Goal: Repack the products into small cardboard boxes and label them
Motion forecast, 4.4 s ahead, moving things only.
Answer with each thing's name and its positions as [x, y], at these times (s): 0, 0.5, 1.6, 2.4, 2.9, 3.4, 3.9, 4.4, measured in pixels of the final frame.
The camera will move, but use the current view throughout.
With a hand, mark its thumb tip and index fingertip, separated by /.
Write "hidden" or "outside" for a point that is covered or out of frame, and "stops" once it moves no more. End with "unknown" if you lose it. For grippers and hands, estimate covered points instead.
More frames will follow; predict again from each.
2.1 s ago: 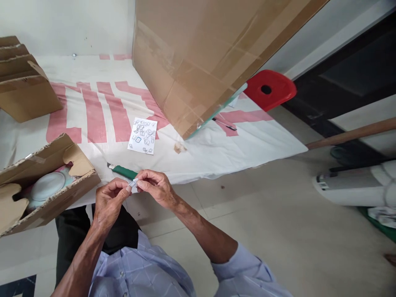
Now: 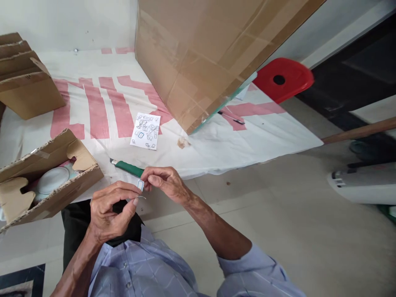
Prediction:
small white label sticker: [140, 185] [142, 178] [140, 141] hidden hidden hidden hidden hidden
small white label sticker: [141, 197] [143, 194] [143, 193] [128, 186] [130, 179] [146, 144] [142, 144] [141, 141]
left hand: [138, 197]/[143, 203] [138, 195]/[145, 199] [138, 195]/[142, 198] [130, 183]/[129, 188] [133, 182]/[132, 182] [137, 189]/[135, 182] [138, 188]/[138, 185] [139, 190]/[139, 188]
right hand: [146, 178]/[142, 185] [141, 174]/[145, 180] [140, 142]/[140, 141] [132, 159]/[133, 164] [130, 177]/[136, 183] [142, 144]/[143, 148] [141, 143]/[142, 146] [141, 143]/[140, 145]

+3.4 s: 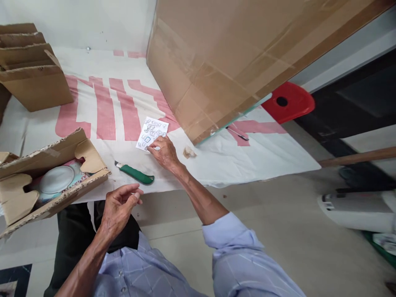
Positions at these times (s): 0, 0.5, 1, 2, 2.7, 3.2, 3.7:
open small cardboard box: [51, 177] [51, 177] [51, 177] [51, 177] [55, 190] [54, 195] [67, 191]
left hand: [144, 195]/[140, 187] [144, 194]/[143, 190] [145, 196]/[144, 194] [38, 232]/[31, 233] [36, 226]/[18, 181] [32, 230]/[28, 183] [51, 229]/[23, 177]
right hand: [147, 148]/[148, 152] [146, 147]/[147, 150] [146, 147]/[145, 148] [156, 169]/[152, 170] [99, 188]/[88, 195] [73, 188]/[69, 194] [83, 181]/[69, 169]

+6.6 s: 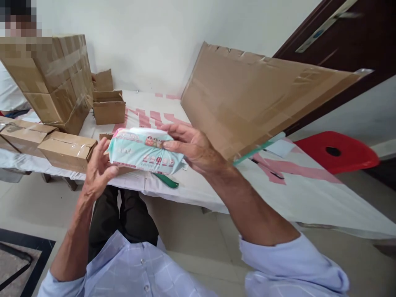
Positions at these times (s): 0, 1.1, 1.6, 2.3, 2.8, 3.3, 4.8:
open small cardboard box: [106, 140] [106, 140] [106, 140] [106, 140] [124, 154] [128, 157] [113, 128]
pack of wet wipes: [146, 150] [131, 162] [125, 135] [118, 124] [99, 108] hidden [89, 123]
taped small cardboard box: [67, 151] [67, 151] [67, 151] [67, 151] [67, 151] [67, 151] [76, 153]
left hand: [119, 166]/[109, 140] [118, 175]/[110, 155] [113, 149]/[103, 133] [105, 127]/[107, 119] [94, 113]/[87, 100] unknown
right hand: [159, 145]/[158, 133] [155, 156]/[141, 150] unknown

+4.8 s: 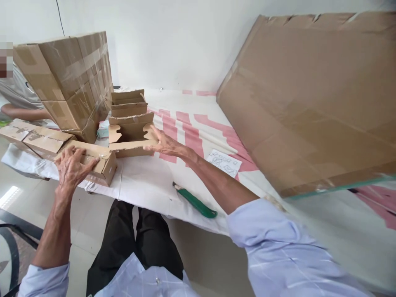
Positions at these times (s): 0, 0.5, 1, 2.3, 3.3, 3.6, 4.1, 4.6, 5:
open small cardboard box: [132, 136] [115, 135] [116, 123] [102, 136] stops
taped small cardboard box: [90, 163] [89, 162] [118, 172] [145, 180] [138, 176] stops
small blue-bordered label sticker: hidden hidden hidden [119, 189] [118, 189] [128, 188] [129, 193] stops
left hand: [97, 158]/[90, 154] [84, 161]/[71, 152] [101, 176]/[93, 166] [131, 219]/[120, 167] [140, 213]/[122, 170] [138, 213]/[130, 168] [142, 213]/[132, 170] stops
right hand: [142, 149]/[146, 128] [130, 141]/[127, 136] [126, 131]/[131, 120] [166, 169]/[160, 160] [157, 176]/[150, 168] [135, 185]/[128, 186] [135, 186]/[130, 188] [133, 186]/[130, 188] [131, 186]/[128, 187]

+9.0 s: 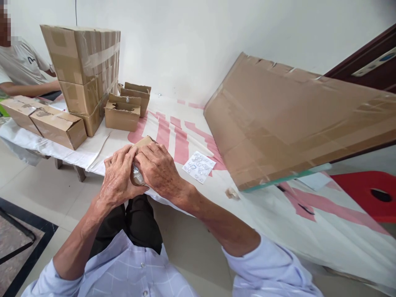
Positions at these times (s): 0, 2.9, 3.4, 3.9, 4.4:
taped small cardboard box: [140, 160] hidden [118, 160] [120, 162] [125, 164]
small blue-bordered label sticker: [136, 170] [200, 165] [197, 166] hidden hidden
right hand: [137, 158]/[134, 159] [197, 166]/[196, 167] [192, 161]/[193, 160] [177, 159]/[173, 159] [152, 171]/[152, 166]

